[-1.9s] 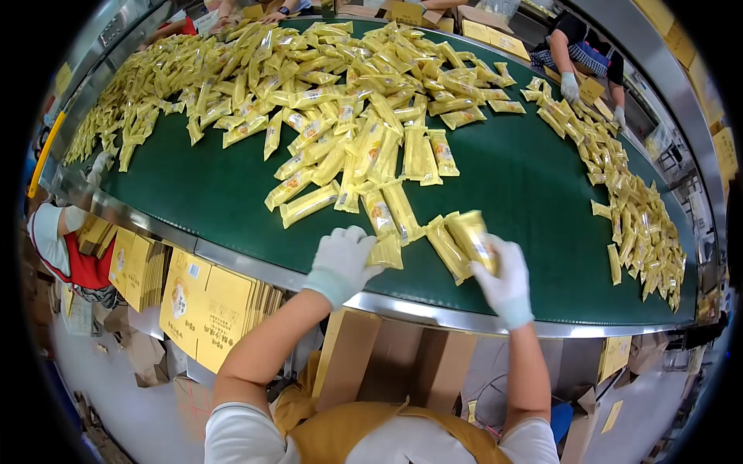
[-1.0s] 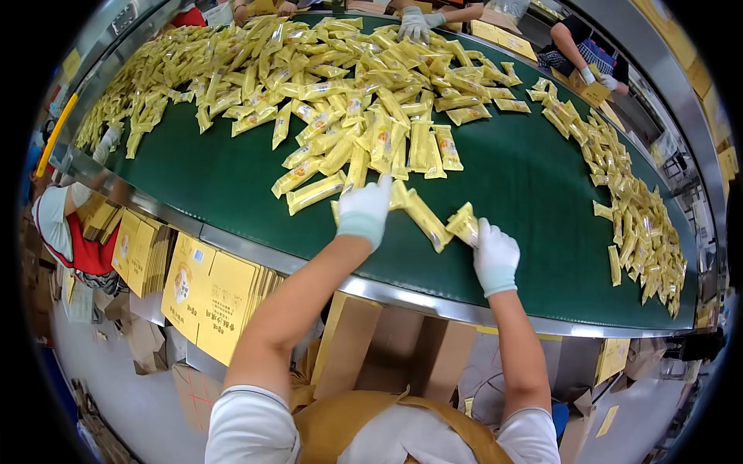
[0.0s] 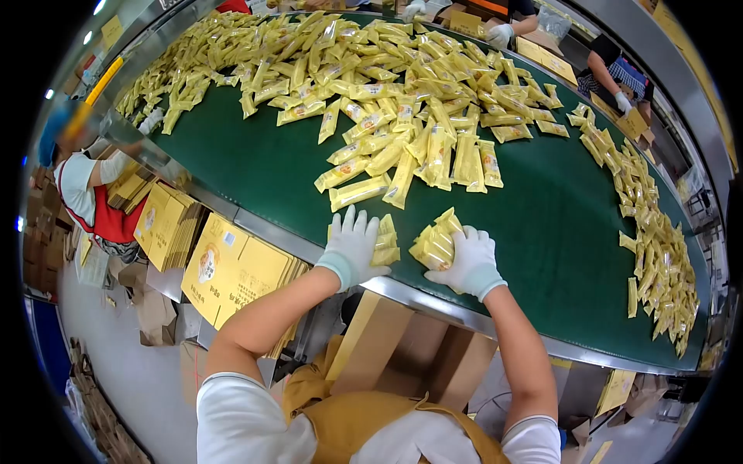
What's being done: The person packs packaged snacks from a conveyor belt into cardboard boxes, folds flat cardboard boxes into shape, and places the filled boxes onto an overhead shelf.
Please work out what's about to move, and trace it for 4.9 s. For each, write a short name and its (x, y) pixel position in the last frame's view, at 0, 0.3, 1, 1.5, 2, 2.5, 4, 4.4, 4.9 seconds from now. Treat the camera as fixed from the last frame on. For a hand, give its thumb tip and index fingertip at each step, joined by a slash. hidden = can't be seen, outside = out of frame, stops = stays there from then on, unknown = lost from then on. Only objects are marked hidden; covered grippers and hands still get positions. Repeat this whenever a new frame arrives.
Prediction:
bunch of yellow snack packets: (438, 244) (460, 257) (476, 256) (482, 259) (506, 282) (382, 380) (382, 352) stops
bunch of yellow snack packets: (381, 241) (380, 247) (376, 216) (379, 213) (356, 200) (421, 324) (399, 317) stops
bunch of yellow snack packets: hidden hidden hidden hidden hidden hidden hidden (455, 192) (489, 245)
left hand: (384, 270)/(371, 218) (385, 276)/(369, 221) (372, 248)/(368, 203) (383, 245)/(376, 201) (372, 224)/(339, 166) (402, 393)/(446, 286) (421, 182)/(400, 130) (395, 217)/(412, 187) (409, 209)/(418, 189)
right hand: (430, 275)/(456, 240) (456, 285)/(476, 249) (473, 286)/(489, 251) (471, 289)/(493, 251) (482, 314)/(526, 250) (400, 392)/(392, 350) (409, 154)/(425, 125) (460, 224)/(440, 205) (485, 284)/(471, 266)

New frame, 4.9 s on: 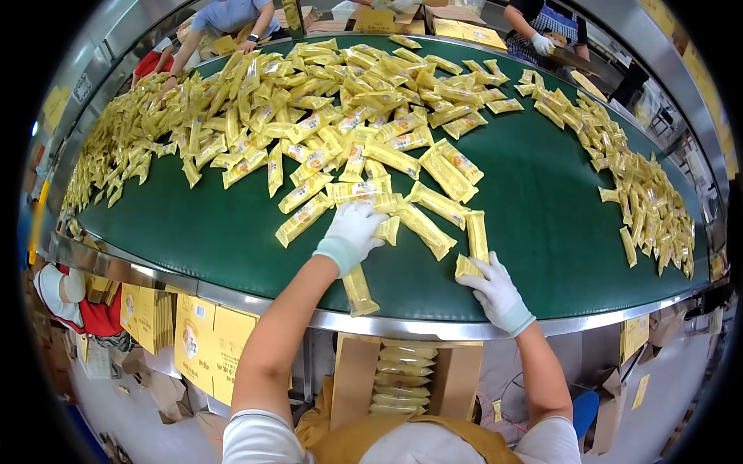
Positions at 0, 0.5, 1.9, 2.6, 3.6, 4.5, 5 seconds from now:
bunch of yellow snack packets: (472, 253) (482, 248) (433, 263) (467, 271) (418, 239) (408, 377) (385, 391)
bunch of yellow snack packets: (377, 227) (355, 288) (373, 241) (393, 254) (377, 229) (307, 284) (335, 366)
left hand: (379, 241)/(383, 218) (346, 300)/(364, 281) (378, 269)/(366, 213) (393, 289)/(384, 222) (376, 262)/(369, 212) (307, 341)/(289, 229) (314, 335)/(352, 349)
right hand: (479, 293)/(460, 281) (467, 249)/(506, 224) (432, 290)/(439, 238) (465, 301)/(481, 256) (414, 273)/(423, 230) (414, 414)/(400, 373) (401, 408)/(392, 392)

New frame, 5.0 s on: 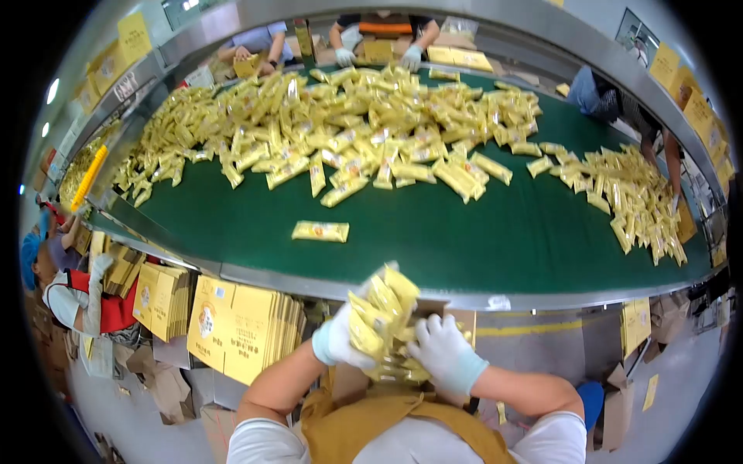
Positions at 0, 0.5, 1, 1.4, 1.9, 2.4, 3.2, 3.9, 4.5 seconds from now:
bunch of yellow snack packets: (416, 348) (400, 371) (386, 391) (385, 380) (384, 366) stops
bunch of yellow snack packets: (381, 311) (427, 344) (417, 337) (413, 330) (389, 331) stops
yellow snack packet: (320, 232) (320, 232) (320, 232) (320, 232) (315, 243) (331, 243) hidden hidden hidden
heap of yellow snack packets: hidden hidden (535, 194) (535, 194) (565, 212) (421, 164) (322, 194) (270, 159) (253, 165)
left hand: (373, 271)/(397, 288) (419, 383)/(434, 297) (413, 353)/(427, 312) (401, 348)/(418, 324) (344, 261)/(333, 217) (357, 263)/(351, 219) (391, 229)/(395, 204) (284, 177)/(278, 163) (370, 184)/(373, 163)
right hand: (431, 359)/(424, 343) (381, 396)/(373, 366) (392, 392)/(388, 375) (415, 374)/(406, 364) (597, 227)/(602, 229) (441, 159)/(461, 150) (513, 193)/(527, 180) (388, 211)/(388, 186) (422, 173)/(420, 159)

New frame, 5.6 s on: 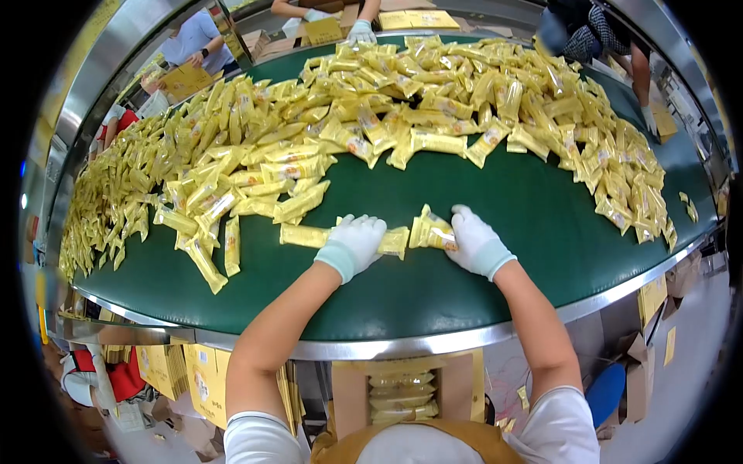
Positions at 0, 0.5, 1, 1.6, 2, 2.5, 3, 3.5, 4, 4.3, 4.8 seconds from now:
open cardboard box: (405, 394) (405, 394) (405, 394) (405, 394) (405, 394) (405, 394) (383, 417) (397, 317) hidden hidden hidden
bunch of yellow snack packets: (434, 232) (437, 259) (386, 430) (387, 434) (376, 445) (390, 442) (376, 462) (363, 348) hidden hidden hidden
bunch of yellow snack packets: (381, 240) (364, 262) (395, 408) (386, 391) (394, 403) (373, 404) (375, 429) (423, 325) hidden hidden hidden
left hand: (380, 255)/(378, 231) (358, 286)/(351, 240) (386, 427)/(373, 377) (381, 414)/(377, 368) (388, 416)/(390, 380) (394, 447)/(397, 418) (303, 433)/(285, 416) (386, 390)/(351, 357) unknown
right hand: (446, 247)/(455, 226) (446, 283)/(461, 243) (403, 447)/(388, 428) (410, 429)/(400, 411) (395, 456)/(386, 448) (404, 442)/(409, 425) (408, 412)/(403, 405) (468, 347)/(478, 350) unknown

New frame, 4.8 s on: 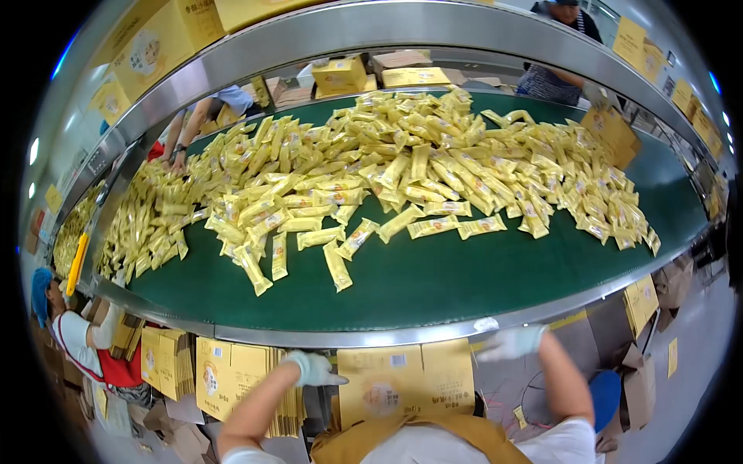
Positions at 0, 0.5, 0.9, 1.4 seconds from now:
flat yellow carton: (405, 383) (403, 383) (405, 386) (604, 305)
left hand: (347, 384)/(321, 375) (355, 373)/(334, 361) (352, 376)/(328, 357) (422, 351)/(428, 313)
right hand: (478, 361)/(478, 356) (457, 371)/(467, 354) (460, 403)/(455, 387) (611, 345)/(613, 340)

